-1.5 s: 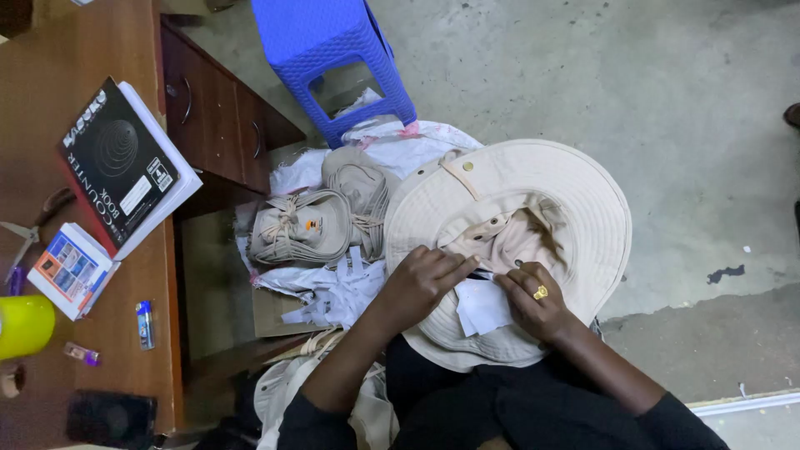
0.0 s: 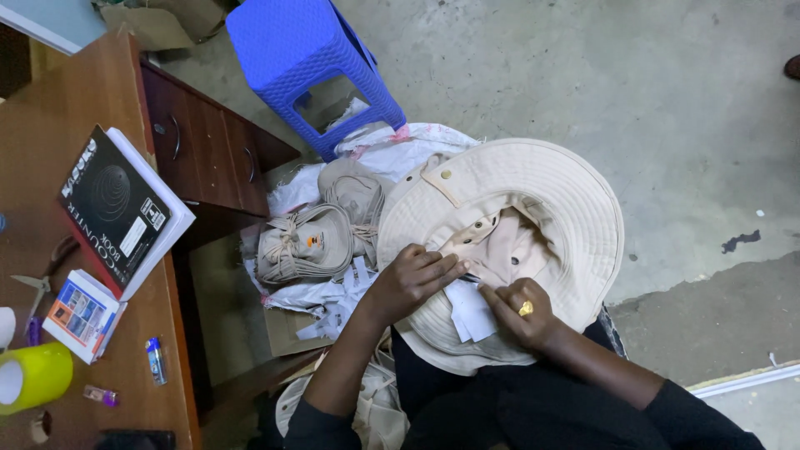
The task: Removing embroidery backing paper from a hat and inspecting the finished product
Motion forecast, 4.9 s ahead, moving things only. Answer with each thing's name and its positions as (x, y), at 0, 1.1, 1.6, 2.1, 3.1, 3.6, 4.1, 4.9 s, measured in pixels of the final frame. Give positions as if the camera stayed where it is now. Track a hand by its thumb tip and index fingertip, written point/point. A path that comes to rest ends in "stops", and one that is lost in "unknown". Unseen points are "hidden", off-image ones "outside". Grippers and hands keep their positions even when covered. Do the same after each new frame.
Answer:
beige safari hat: (510, 244) (505, 244) (503, 247) (502, 247) (500, 254) (497, 251) (499, 250) (492, 254)
small dark thread snips: (468, 278) (472, 273) (472, 272) (470, 273) (457, 287) (450, 284) (436, 286) (453, 314)
white backing paper piece: (471, 310) (486, 307) (483, 307) (481, 307) (478, 314) (469, 312) (463, 313) (456, 325)
left hand: (449, 281)/(469, 265) (458, 274)/(475, 260) (461, 276)/(473, 265) (459, 279)/(472, 267) (475, 284)/(467, 283) (469, 292)/(454, 279) (449, 283)/(447, 291) (448, 291)/(450, 295)
right hand: (492, 302)/(484, 287) (498, 269)/(500, 268) (488, 267)/(491, 269) (489, 266)/(491, 268) (488, 280)/(470, 274) (471, 296)/(454, 268) (463, 292)/(449, 275) (456, 294)/(440, 290)

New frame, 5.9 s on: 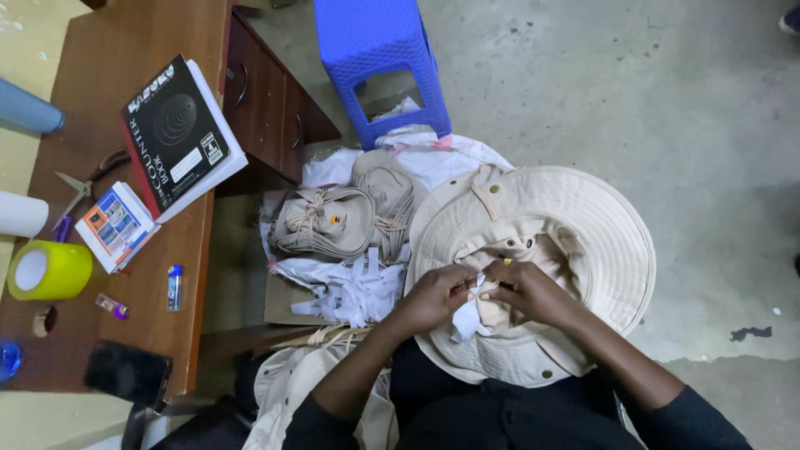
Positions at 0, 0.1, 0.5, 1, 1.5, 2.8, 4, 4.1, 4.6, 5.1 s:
beige safari hat: (531, 267) (533, 267) (531, 271) (529, 269) (527, 268) (538, 279) (510, 265) (511, 265) (508, 266) (503, 267)
small dark thread snips: (465, 288) (480, 288) (483, 300) (477, 284) (474, 278) hidden (512, 281) (514, 279) (511, 278) (504, 278)
white backing paper piece: (469, 312) (469, 317) (472, 325) (472, 321) (469, 322) (486, 266) (546, 225) (543, 227) (540, 231) (536, 237)
left hand: (473, 293)/(475, 284) (475, 300)/(479, 283) (478, 305)/(472, 300) (486, 294)/(483, 287) (486, 284)/(472, 287) (478, 259)/(471, 257) (523, 298)/(517, 283) (522, 300)/(517, 284) (520, 290)/(517, 276) (512, 285)/(514, 276)
right hand: (480, 296)/(475, 282) (481, 300)/(474, 286) (488, 294)/(476, 297) (490, 294)/(488, 285) (481, 299)/(479, 289) (493, 278)/(494, 266) (537, 233)/(532, 253) (534, 236)/(531, 263) (529, 241)/(526, 272) (524, 251)/(522, 281)

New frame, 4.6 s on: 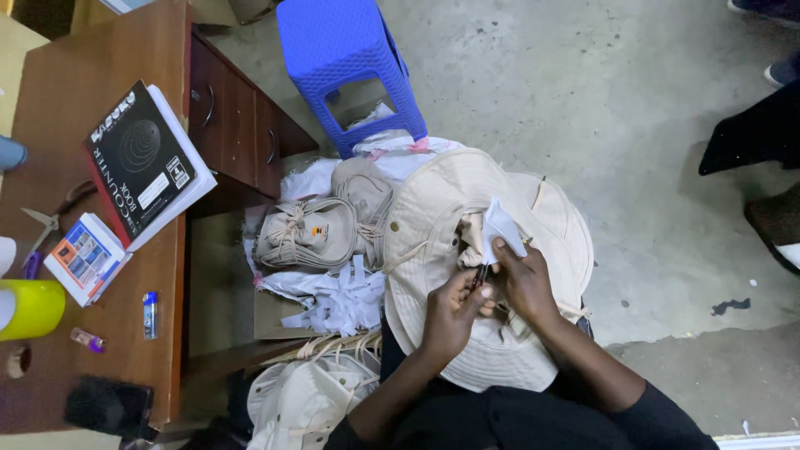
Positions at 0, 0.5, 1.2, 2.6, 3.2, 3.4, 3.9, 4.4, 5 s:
beige safari hat: (475, 266) (471, 267) (473, 267) (475, 281) (475, 281) (481, 279) (469, 289) stops
small dark thread snips: (479, 278) (473, 278) (461, 286) (438, 275) (426, 239) (413, 231) hidden hidden hidden
white backing paper piece: (502, 229) (500, 235) (498, 235) (481, 240) (453, 251) (445, 249) (440, 254) (442, 263) (452, 260)
left hand: (487, 289)/(486, 274) (481, 284)/(483, 275) (479, 293)/(473, 287) (461, 276)/(457, 270) (435, 241)/(429, 243) (425, 237)/(423, 243) (440, 248)/(435, 242) (442, 248)/(442, 250) (468, 277)/(443, 247)
right hand: (492, 240)/(493, 270) (489, 250)/(491, 280) (487, 249)/(486, 271) (490, 245)/(486, 236) (456, 285)/(451, 264) (470, 254)/(473, 224) (451, 239)/(448, 224) (457, 247)/(458, 237) (464, 240)/(465, 221)

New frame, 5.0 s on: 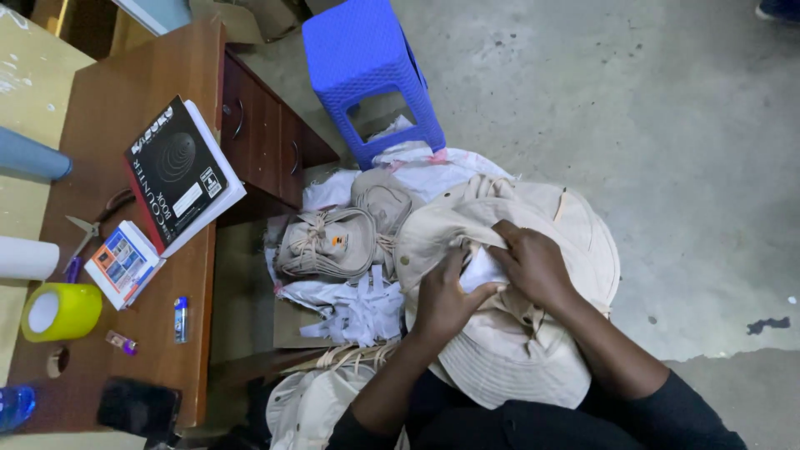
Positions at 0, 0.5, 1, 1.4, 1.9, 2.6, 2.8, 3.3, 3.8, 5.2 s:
beige safari hat: (498, 300) (501, 309) (511, 309) (516, 318) (504, 298) (522, 291) (522, 287) (528, 294) (530, 287) (531, 284)
small dark thread snips: hidden hidden hidden hidden (345, 285) (413, 277) (413, 288) (437, 307) (424, 308) (437, 305)
white backing paper piece: (480, 269) (454, 324) (326, 271) hidden hidden hidden hidden hidden hidden hidden
left hand: (496, 286)/(471, 256) (471, 331)/(461, 330) (335, 264)/(333, 274) (330, 289)/(327, 304) (345, 271)/(352, 270) (437, 283)/(441, 273) (438, 289)/(435, 270) (458, 309)/(461, 280) (449, 306)/(436, 295) (443, 317)/(435, 301)
right hand: (492, 249)/(492, 231) (491, 310)/(481, 304) (517, 278)/(505, 271) (517, 304)/(499, 293) (443, 323)/(409, 281) (472, 304)/(474, 270) (470, 306)/(478, 275) (462, 292)/(472, 303) (480, 298)/(480, 305) (457, 283)/(468, 304)

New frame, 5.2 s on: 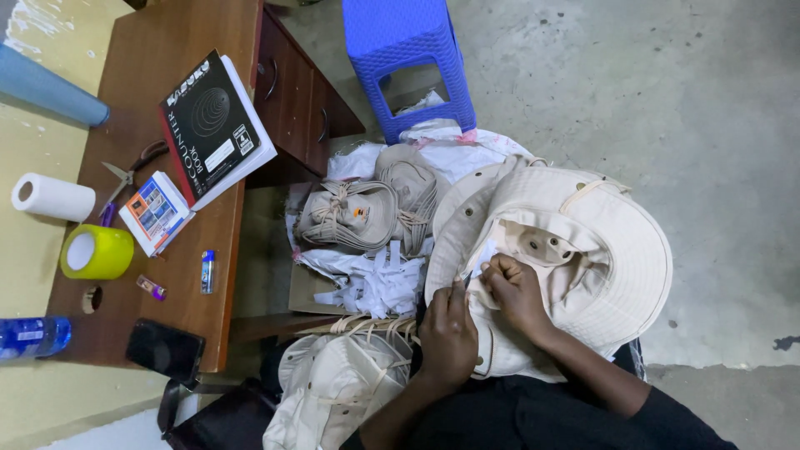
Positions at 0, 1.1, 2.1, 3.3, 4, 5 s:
beige safari hat: (562, 273) (564, 268) (566, 267) (561, 270) (558, 271) (485, 282)
small dark thread snips: (462, 284) (466, 272) (465, 267) (466, 265) (464, 261) (411, 266)
white backing paper strip: (482, 257) (483, 259) (483, 260) (481, 269) (478, 271) (499, 286)
left hand: (467, 296)/(460, 279) (466, 290)/(463, 268) (469, 285)/(468, 266) (469, 283)/(469, 262) (460, 273)/(461, 256) (420, 272)/(418, 267)
right hand: (484, 264)/(494, 286) (484, 265)/(484, 283) (484, 266)/(482, 279) (480, 274)/(476, 285) (484, 276)/(483, 287) (502, 289)/(507, 306)

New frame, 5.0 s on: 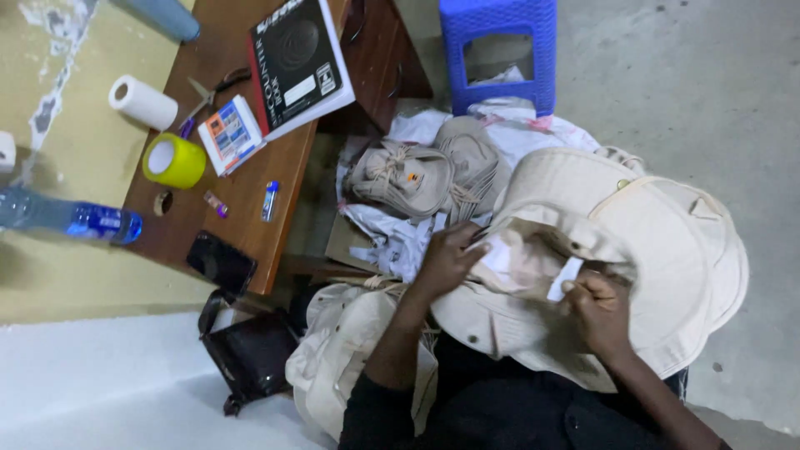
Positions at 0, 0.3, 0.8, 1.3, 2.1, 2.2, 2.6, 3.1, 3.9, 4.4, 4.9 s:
beige safari hat: (575, 269) (385, 349) (381, 324) stops
beige safari hat with orange logo: hidden (583, 271) (583, 271) (591, 272) (625, 253) (607, 247) (597, 261) (632, 252) (640, 246) (642, 246) (628, 244)
small dark thread snips: (478, 238) hidden hidden hidden hidden (518, 262) (510, 276) (583, 292) (595, 295) (603, 293) (594, 284)
white backing paper strip: (565, 279) (542, 297) (477, 290) hidden hidden hidden hidden hidden hidden hidden hidden
left hand: (486, 246)/(485, 241) (342, 320)/(343, 310) (485, 296)/(485, 275) (441, 224)/(440, 231) (533, 257)/(540, 249) (514, 241)/(530, 235) (518, 273)/(530, 246) (581, 305)/(588, 271) (595, 305)/(602, 275) (599, 305)/(606, 274) (591, 296)/(595, 262)
right hand: (568, 283)/(568, 301) (545, 300)/(551, 318) (484, 293)/(481, 301) (665, 247)/(694, 240) (752, 249)/(637, 232) (771, 272)/(637, 237) (613, 294)/(596, 267) (632, 294)/(620, 271) (635, 288)/(629, 260) (631, 292)/(633, 262) (611, 294)/(613, 271)

